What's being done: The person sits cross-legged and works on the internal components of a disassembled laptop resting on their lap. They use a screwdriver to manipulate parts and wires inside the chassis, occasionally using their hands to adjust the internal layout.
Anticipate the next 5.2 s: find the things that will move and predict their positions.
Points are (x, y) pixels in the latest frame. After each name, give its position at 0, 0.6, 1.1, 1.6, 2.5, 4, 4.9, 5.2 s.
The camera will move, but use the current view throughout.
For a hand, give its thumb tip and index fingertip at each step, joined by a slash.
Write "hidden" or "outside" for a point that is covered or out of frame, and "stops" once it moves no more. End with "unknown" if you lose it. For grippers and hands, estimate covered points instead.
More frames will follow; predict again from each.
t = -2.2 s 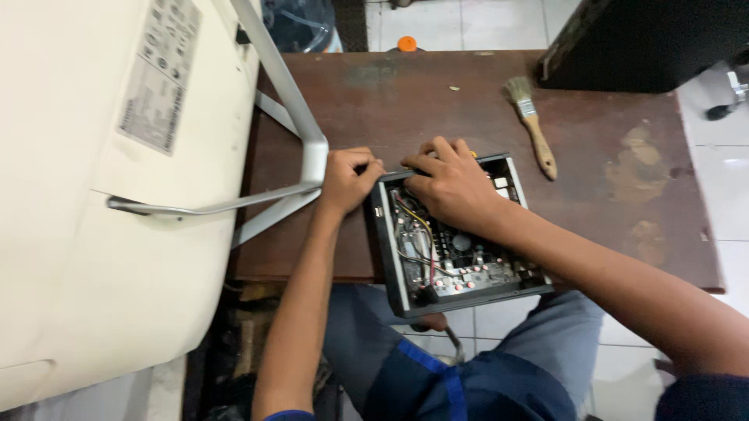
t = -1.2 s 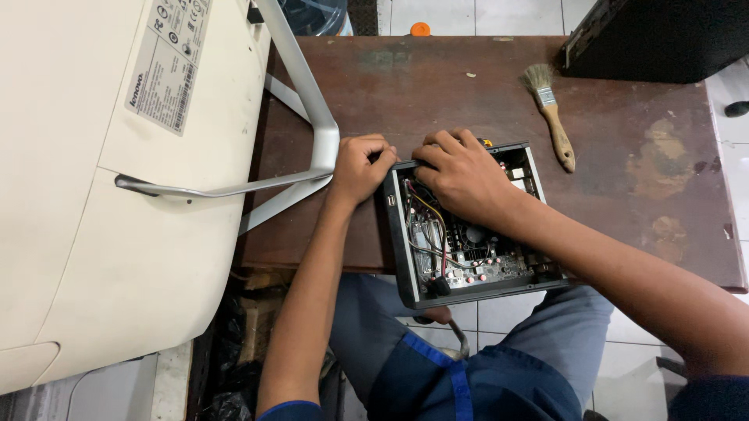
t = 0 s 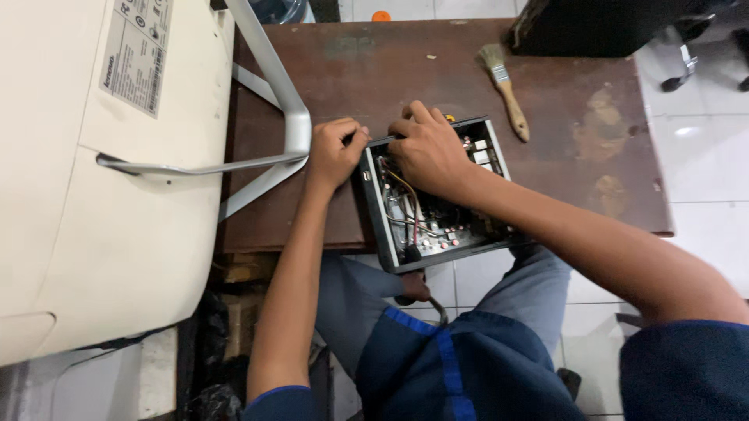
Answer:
black power connector with colored wires: (411, 253) (411, 253) (411, 253) (411, 253) (411, 253) (411, 253) (377, 258) (373, 256)
left hand: (366, 129)/(359, 147) (369, 129)/(360, 145) (378, 135)/(364, 145) (378, 140)/(367, 145) (378, 137)/(366, 144) (423, 165)/(424, 147) (400, 181)/(405, 153) (397, 159)/(384, 161)
right hand: (395, 152)/(399, 154) (397, 158)/(397, 152) (390, 149)/(395, 147) (416, 238)/(401, 242) (454, 227)/(450, 222) (473, 172)/(470, 171) (446, 148)/(439, 138) (433, 155)/(435, 156)

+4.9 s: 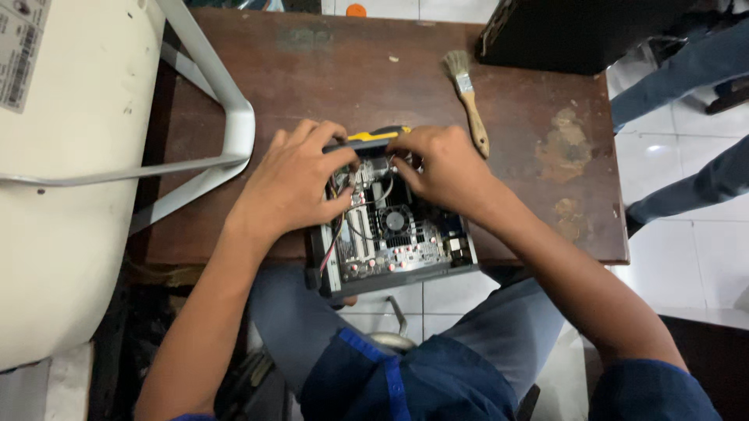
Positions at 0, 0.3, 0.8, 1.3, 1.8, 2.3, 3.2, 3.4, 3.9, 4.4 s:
left hand: (346, 195)/(353, 164) (344, 169)/(330, 171) (343, 164)/(328, 168) (339, 166)/(329, 167) (347, 168)/(351, 157) (346, 171)/(343, 164) (350, 170)/(350, 159) (341, 166)/(341, 170) (320, 162)/(334, 173) (312, 162)/(331, 172)
right hand: (397, 162)/(390, 151) (385, 167)/(388, 168) (367, 155)/(353, 155) (367, 158)/(354, 154) (349, 165)/(351, 168) (361, 155)/(344, 151) (364, 151)/(362, 150) (364, 148)/(370, 155) (354, 150)/(360, 157) (353, 150)/(359, 157)

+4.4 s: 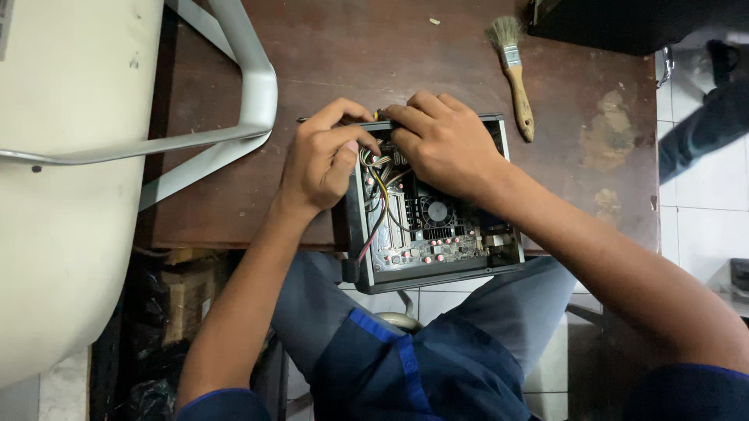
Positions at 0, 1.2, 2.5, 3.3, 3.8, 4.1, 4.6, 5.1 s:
left hand: (356, 145)/(373, 155) (360, 145)/(372, 153) (360, 141)/(373, 154) (361, 140)/(376, 153) (372, 143)/(380, 152) (390, 142)/(388, 140) (393, 145)/(391, 144) (436, 181)/(412, 162)
right hand: (399, 132)/(403, 139) (394, 135)/(401, 142) (400, 132)/(402, 141) (396, 136)/(401, 144) (400, 139)/(398, 141) (511, 78)/(503, 77) (492, 74)/(478, 81) (492, 73)/(489, 107)

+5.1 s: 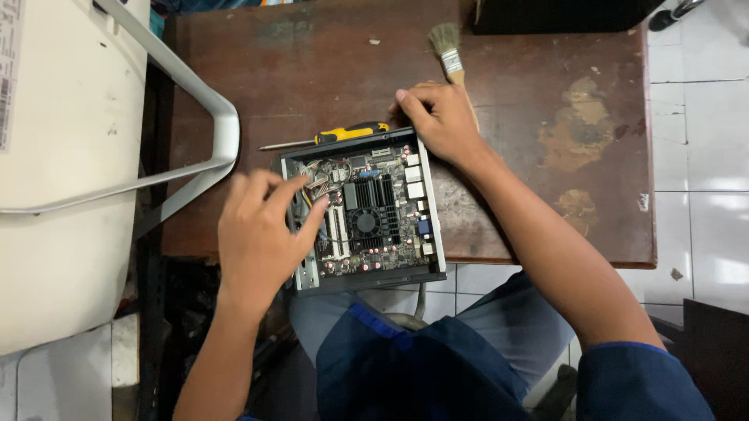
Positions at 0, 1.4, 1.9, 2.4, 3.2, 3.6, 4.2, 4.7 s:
black power connector with colored wires: hidden (284, 286) (259, 270) (318, 271) (311, 212) (315, 199) (302, 190) (303, 187)
left hand: (326, 199)/(306, 183) (299, 291)/(274, 276) (276, 274)/(251, 253) (328, 289)/(317, 254) (305, 222)/(301, 200) (310, 214)/(303, 179) (300, 205)/(306, 173) (293, 183)/(289, 105)
right hand: (393, 90)/(403, 121) (396, 97)/(387, 118) (397, 102)/(386, 91) (317, 270)/(310, 257) (318, 207)/(321, 203) (328, 193)/(329, 190) (326, 194)/(320, 180) (307, 200)/(294, 170)

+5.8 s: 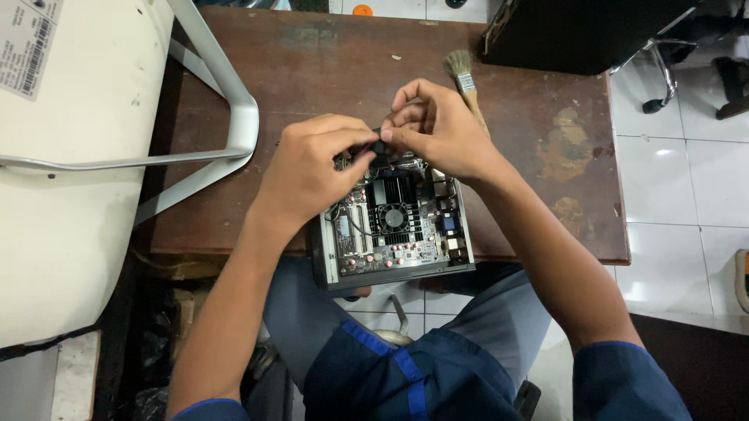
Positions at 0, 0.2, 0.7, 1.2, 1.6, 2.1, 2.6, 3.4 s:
open black mini computer chassis: (391, 213) (391, 213) (391, 213) (391, 213) (389, 209) (391, 209) (393, 206) (405, 202)
black power connector with colored wires: (378, 147) (374, 145) (353, 140) (330, 120) (327, 113) (363, 140) (372, 138) (386, 176)
left hand: (371, 148)/(378, 140) (368, 159)/(373, 141) (353, 155)/(355, 123) (323, 132)/(334, 108) (319, 124)/(335, 100) (365, 152)/(363, 134) (367, 147)/(369, 126) (382, 164)/(399, 172)
right hand: (383, 138)/(390, 110) (381, 141)/(390, 110) (398, 122)/(388, 110) (414, 125)/(411, 116) (431, 128)/(433, 125) (432, 129)/(432, 129) (432, 132)/(430, 134) (415, 178)/(403, 166)

